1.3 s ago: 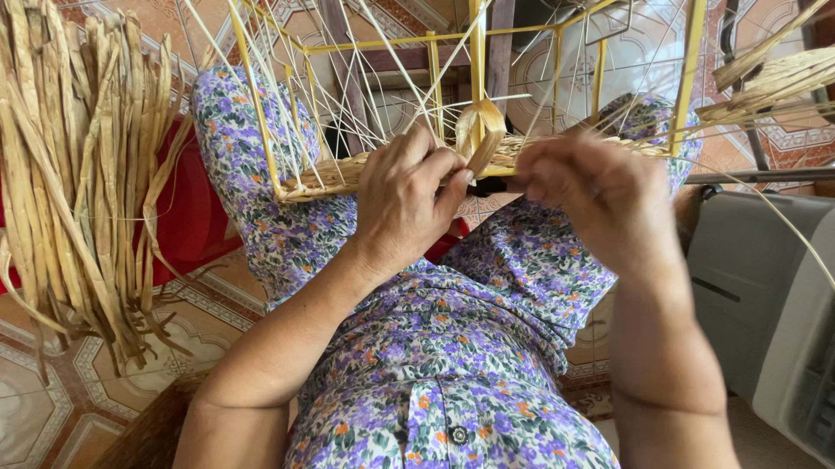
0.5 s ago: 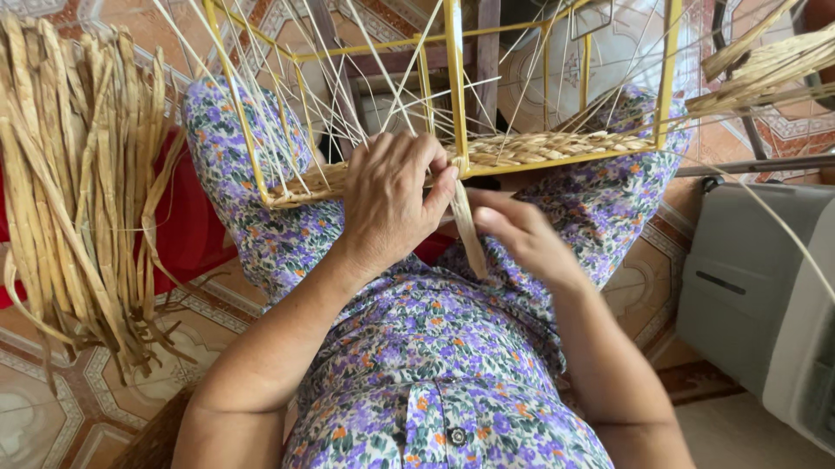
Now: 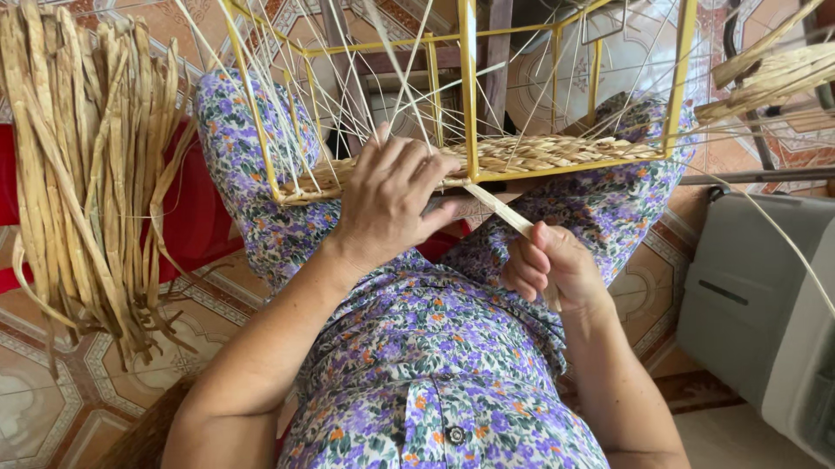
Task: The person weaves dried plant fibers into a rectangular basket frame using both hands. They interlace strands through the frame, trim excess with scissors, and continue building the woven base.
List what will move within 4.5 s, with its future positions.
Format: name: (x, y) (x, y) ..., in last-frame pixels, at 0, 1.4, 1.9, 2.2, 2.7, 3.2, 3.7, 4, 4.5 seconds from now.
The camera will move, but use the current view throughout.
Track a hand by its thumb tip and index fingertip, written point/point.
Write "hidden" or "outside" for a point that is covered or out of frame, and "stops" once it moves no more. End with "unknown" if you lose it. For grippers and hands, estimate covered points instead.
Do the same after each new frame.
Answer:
yellow wire basket frame with woven base: (465, 91) (464, 86) (444, 89) (450, 88) (455, 85) (453, 97) (463, 91) stops
flat dried fiber strand: (511, 219) (518, 65) (500, 120) (515, 131) (516, 131) (505, 127) (508, 126) (499, 135) (494, 140)
left hand: (455, 204)/(445, 166) (480, 144)/(466, 150) (377, 182)/(358, 157) (360, 204)/(343, 164) (376, 195)/(365, 170) (462, 212)/(449, 165) (472, 188)/(460, 176) (474, 174)/(466, 145) (473, 184)/(460, 168)
right hand: (545, 223)/(549, 269) (558, 133)/(543, 99) (524, 81)/(523, 71) (533, 88)/(525, 91) (537, 94)/(527, 95) (511, 99)/(516, 84) (506, 130)/(486, 121) (494, 147)/(480, 139) (487, 158)/(482, 137)

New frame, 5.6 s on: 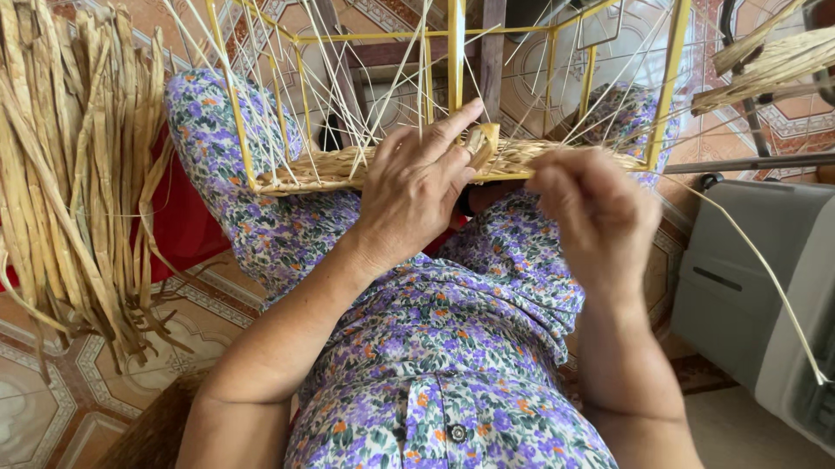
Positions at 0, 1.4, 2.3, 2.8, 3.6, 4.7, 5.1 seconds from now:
flat dried fiber strand: (483, 141) (489, 216) (485, 138) (503, 130) (495, 157) (518, 227) (487, 240)
left hand: (469, 172)/(460, 166) (465, 187)/(477, 163) (473, 175)/(467, 178) (474, 193)/(470, 172) (487, 186)/(478, 153) (487, 168)/(489, 125) (494, 178)/(489, 171)
right hand: (547, 172)/(542, 166) (505, 232)/(489, 270) (498, 196)/(485, 210) (524, 90)/(516, 70) (491, 168)/(493, 138) (539, 266)/(527, 280) (496, 290)/(493, 306)

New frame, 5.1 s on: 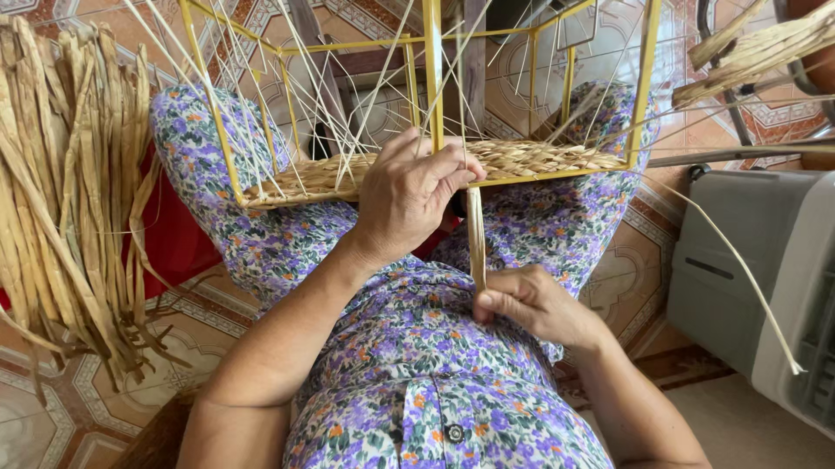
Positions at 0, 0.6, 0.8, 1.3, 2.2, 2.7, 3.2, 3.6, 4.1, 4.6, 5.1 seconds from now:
flat dried fiber strand: (476, 241) (490, 119) (480, 111) (486, 151) (479, 166) (486, 179) (512, 217) (491, 133) (494, 124) (488, 117) (487, 144)
left hand: (479, 180)/(473, 173) (484, 167)/(464, 167) (479, 160)/(460, 161) (476, 194)/(461, 163) (481, 194)/(466, 171) (474, 179)/(460, 167) (479, 191)/(492, 169) (486, 175)/(472, 168) (491, 166)/(480, 162) (486, 157)/(468, 163) (483, 155)/(470, 138)
right hand: (487, 290)/(486, 306) (559, 173)/(545, 139) (507, 202)/(495, 207) (496, 138)/(485, 116) (482, 175)/(486, 160) (489, 196)/(477, 219) (542, 243)/(531, 274) (549, 184)/(520, 163) (543, 115)/(552, 87) (653, 150)/(627, 133) (499, 126)/(484, 112)

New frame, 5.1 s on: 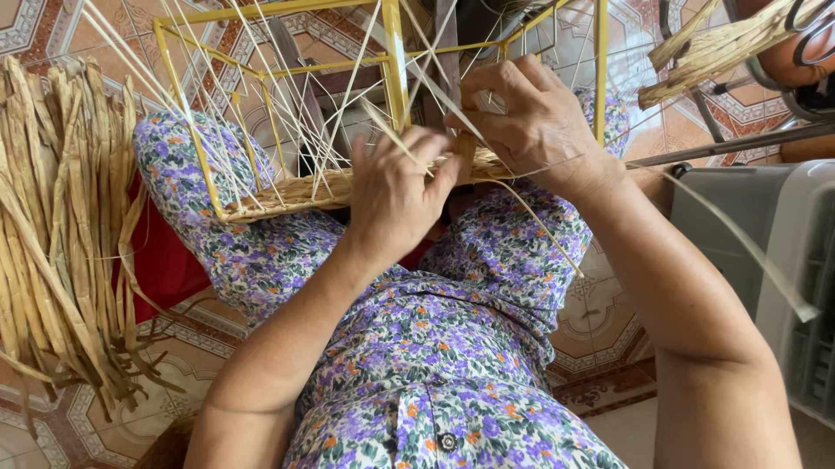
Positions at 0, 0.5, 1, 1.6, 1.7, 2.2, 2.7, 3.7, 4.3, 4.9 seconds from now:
flat dried fiber strand: (465, 146) (471, 142) (480, 144) (468, 120) (466, 133) (474, 162) (479, 165) (479, 169) (492, 201) (490, 193)
left hand: (461, 157)/(448, 142) (480, 232)/(474, 199) (470, 187)/(458, 176) (462, 158)/(438, 83) (467, 159)/(435, 80) (477, 192)/(460, 145) (473, 187)/(456, 161) (466, 175)/(456, 172) (472, 181)/(479, 155) (480, 190)/(476, 180)
right hand: (475, 128)/(458, 116) (675, 86)/(702, 68) (588, 71)/(583, 26) (504, 156)/(485, 126) (489, 156)/(473, 118) (487, 154)/(478, 139) (482, 165)/(476, 146) (580, 141)/(566, 149) (512, 219)/(512, 245) (542, 187)/(524, 193)

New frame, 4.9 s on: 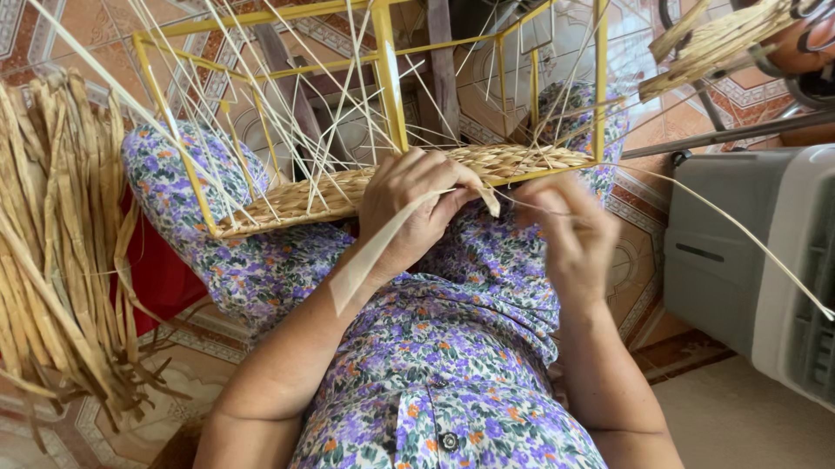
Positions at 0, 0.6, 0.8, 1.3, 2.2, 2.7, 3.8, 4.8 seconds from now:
yellow wire basket frame with woven base: (389, 104) (382, 108) (386, 106) (387, 106) (387, 105) (399, 105) (420, 118) (381, 112)
flat dried fiber strand: (488, 198) (477, 149) (480, 148) (476, 169) (463, 178) (472, 167) (466, 217) hidden
left hand: (478, 195)/(474, 185) (474, 166)/(461, 166) (478, 164)/(464, 167) (475, 166)/(453, 125) (472, 192)/(455, 172) (477, 180)/(466, 167) (459, 207)/(460, 198) (466, 187)/(458, 186)
right hand: (541, 190)/(523, 197) (534, 196)/(512, 192) (579, 100)/(544, 92) (481, 176)/(468, 152) (470, 177)/(474, 170) (481, 172)/(475, 165) (475, 233)/(457, 235) (537, 196)/(532, 162)

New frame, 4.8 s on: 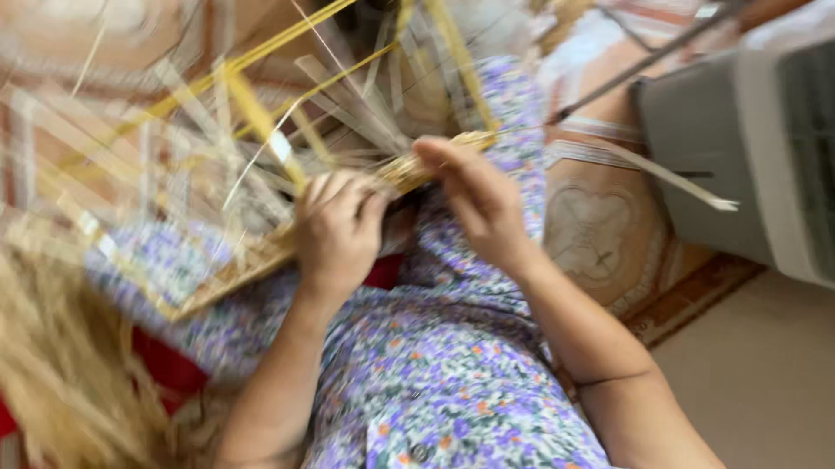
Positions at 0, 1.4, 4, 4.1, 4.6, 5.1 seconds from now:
yellow wire basket frame with woven base: (280, 150) (298, 144) (284, 156) stops
long dried fiber strand: hidden hidden hidden (63, 383) (434, 257) (428, 225)
right hand: (452, 180)/(431, 152) (586, 95)/(595, 79) (546, 205)/(530, 216) (493, 290)/(475, 263) (544, 194)/(510, 210) (628, 142)/(583, 157)

